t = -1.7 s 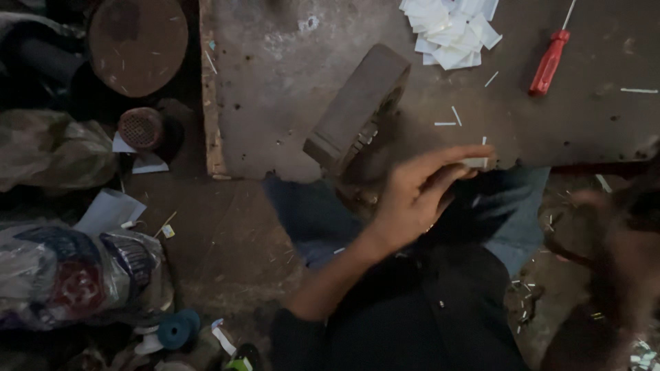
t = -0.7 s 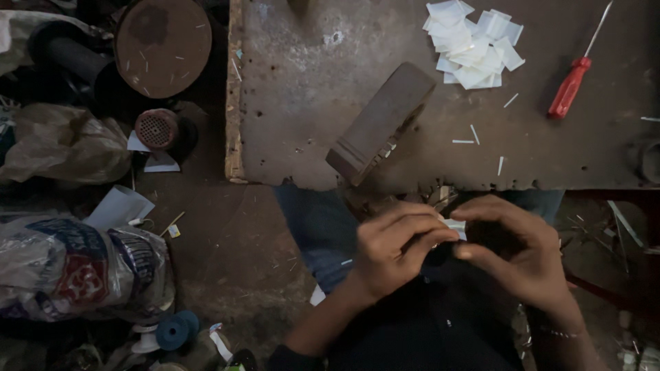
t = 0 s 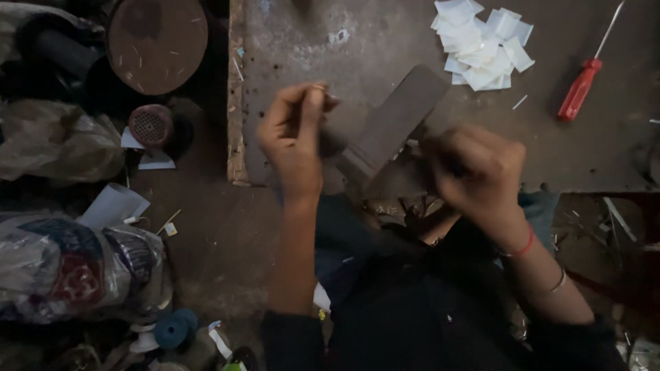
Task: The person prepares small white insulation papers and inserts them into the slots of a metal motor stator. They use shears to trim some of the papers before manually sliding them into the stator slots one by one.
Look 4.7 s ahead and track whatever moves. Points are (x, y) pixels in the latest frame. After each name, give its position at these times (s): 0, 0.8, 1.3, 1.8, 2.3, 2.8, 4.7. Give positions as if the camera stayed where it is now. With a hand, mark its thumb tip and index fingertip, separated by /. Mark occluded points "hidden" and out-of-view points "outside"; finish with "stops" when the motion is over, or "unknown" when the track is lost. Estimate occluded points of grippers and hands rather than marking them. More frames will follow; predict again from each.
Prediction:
left hand: (318, 94)/(325, 87) (393, 136)/(391, 113) (395, 141)/(391, 113) (376, 124)/(387, 111) (377, 125)/(385, 110) (378, 127)/(383, 112) (520, 133)/(536, 104)
right hand: (431, 150)/(436, 148) (430, 156)/(429, 140) (432, 174)/(426, 156) (436, 150)/(441, 145) (436, 143)/(441, 144) (431, 157)/(435, 153) outside

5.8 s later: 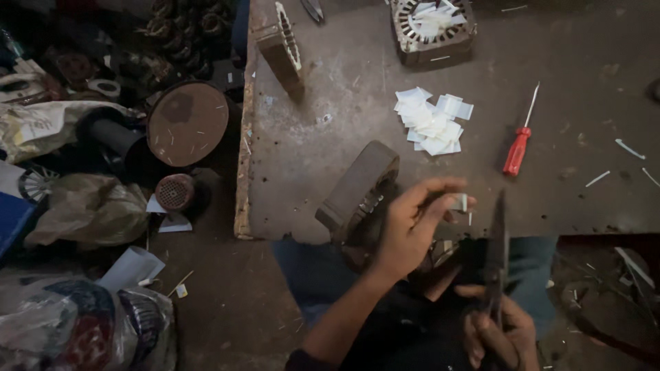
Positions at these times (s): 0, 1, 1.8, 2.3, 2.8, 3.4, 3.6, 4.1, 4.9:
large metal shears: (497, 273) (471, 293) (451, 290) (454, 292) (551, 258) (532, 168) stops
white insulation paper: (459, 203) (465, 219) (438, 217) (451, 226) (456, 228) (448, 258) (435, 249) (448, 256) (415, 261)
left hand: (448, 200)/(459, 186) (455, 224)/(465, 211) (426, 210)/(436, 205) (442, 228)/(455, 216) (446, 231)/(461, 218) (439, 257)/(441, 233) (421, 249)/(421, 231) (426, 265)/(428, 243) (405, 289)/(392, 270)
right hand: (474, 314)/(472, 287) (462, 359)/(493, 284) (468, 369)/(481, 291) (469, 368)/(490, 296) (510, 316)/(537, 278) (470, 256)/(474, 253) (497, 240)/(495, 245) (457, 261)/(463, 257) (426, 266)/(432, 248)

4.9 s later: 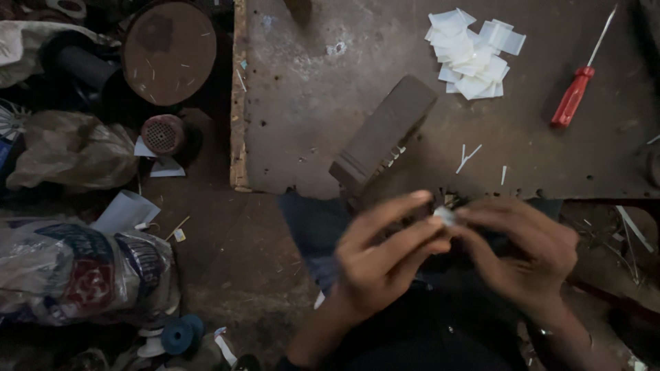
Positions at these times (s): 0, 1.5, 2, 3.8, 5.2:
large metal shears: (654, 113) (654, 113) (654, 113) outside (491, 247)
white insulation paper: (444, 216) (410, 139) (406, 145) hidden hidden
white insulation paper: hidden hidden hidden (529, 98) (486, 173)
left hand: (434, 246)/(422, 225) (385, 129)/(385, 100) (379, 131)/(381, 106) (506, 139)/(533, 100) (473, 177)/(483, 164)
right hand: (454, 222)/(464, 202) (433, 163)/(426, 143) (415, 165)/(423, 146) outside (493, 315)/(505, 257)

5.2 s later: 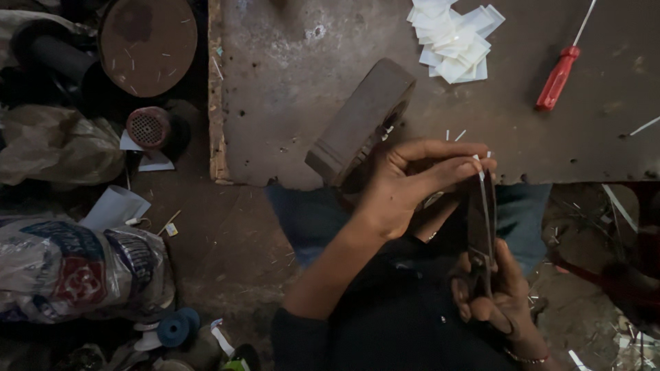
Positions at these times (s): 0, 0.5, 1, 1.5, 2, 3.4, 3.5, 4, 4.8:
large metal shears: (483, 239) (488, 234) (478, 237) (480, 241) (619, 251) hidden hidden hidden hidden
white insulation paper: (478, 164) (466, 153) (474, 161) (475, 174) (466, 175) (478, 224) (455, 218) (452, 242) (374, 169)
left hand: (465, 168)/(476, 155) (463, 154)/(471, 135) (455, 159)/(475, 146) (465, 175)/(479, 168) (456, 177)/(475, 155) (424, 226)/(427, 207) (426, 232)/(431, 211) (440, 262)/(439, 241) (351, 198)/(332, 144)
right hand: (484, 306)/(497, 248) (472, 297)/(491, 234) (483, 313)/(500, 244) (473, 309)/(496, 239) (539, 241)/(572, 216) (487, 231)/(490, 223) (468, 231)/(468, 220) (464, 233)/(460, 230) (392, 172)/(395, 168)

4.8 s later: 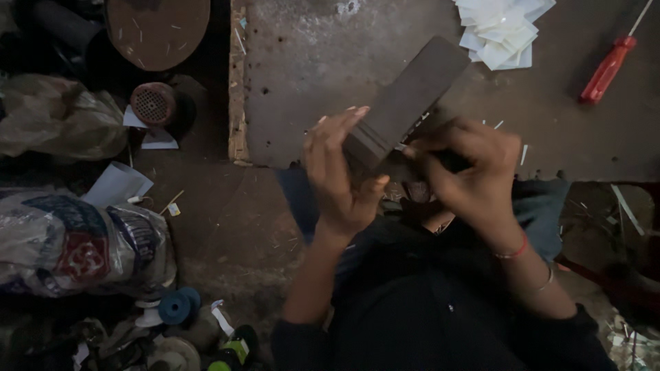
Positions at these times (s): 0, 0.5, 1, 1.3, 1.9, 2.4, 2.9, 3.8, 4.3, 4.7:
metal motor stator: (406, 103) (409, 103) (408, 87) (393, 86) (389, 92) stops
large metal shears: hidden hidden hidden outside outside outside (589, 205) (517, 243) (528, 248) (507, 235)
white insulation paper: hidden hidden hidden hidden hidden (484, 89) (497, 85) (535, 170) (499, 154) (516, 153)
white insulation paper: hidden hidden hidden hidden hidden (503, 69) (533, 97) stops
left hand: (381, 177)/(361, 119) (387, 179)/(356, 122) (390, 159)/(367, 105) (401, 76)/(399, 82) (489, 90)/(505, 51) (493, 113)/(481, 99) (502, 99)/(510, 78) (519, 171)/(532, 161) (502, 147)/(499, 114) (499, 145)/(521, 132)
right hand: (421, 152)/(425, 148) (414, 143)/(444, 142) (442, 137)/(464, 148) (450, 138)/(469, 147) outside outside (558, 263)/(531, 235) (489, 302)/(479, 274) (488, 306)/(484, 271) (492, 308)/(472, 271)

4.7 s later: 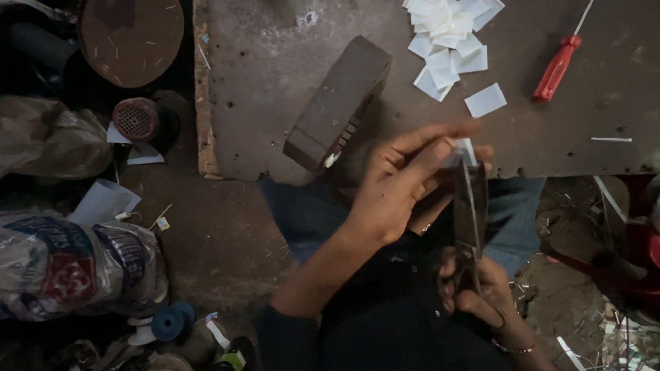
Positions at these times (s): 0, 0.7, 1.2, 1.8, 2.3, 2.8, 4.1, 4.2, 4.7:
large metal shears: (470, 232) (474, 236) (558, 192) (616, 91) (616, 91) hidden hidden hidden hidden
white insulation paper: (463, 153) (471, 173) (454, 163) (456, 206) (426, 226) (347, 155) (346, 148) (348, 155) hidden
left hand: (447, 145)/(467, 132) (457, 163)/(472, 153) (444, 161)/(463, 145) (446, 220)/(449, 214) (426, 237)/(417, 224) (283, 183)/(271, 140) (306, 179)/(304, 127) (308, 179)/(304, 127) (346, 170)/(301, 127)
right hand: (463, 304)/(445, 269) (446, 287)/(450, 265) (496, 257)/(519, 234) (511, 206)/(512, 190) (446, 237)/(441, 222) (360, 160)/(366, 154) (353, 153)/(356, 148) (350, 165)/(359, 151) (351, 148)/(381, 147)

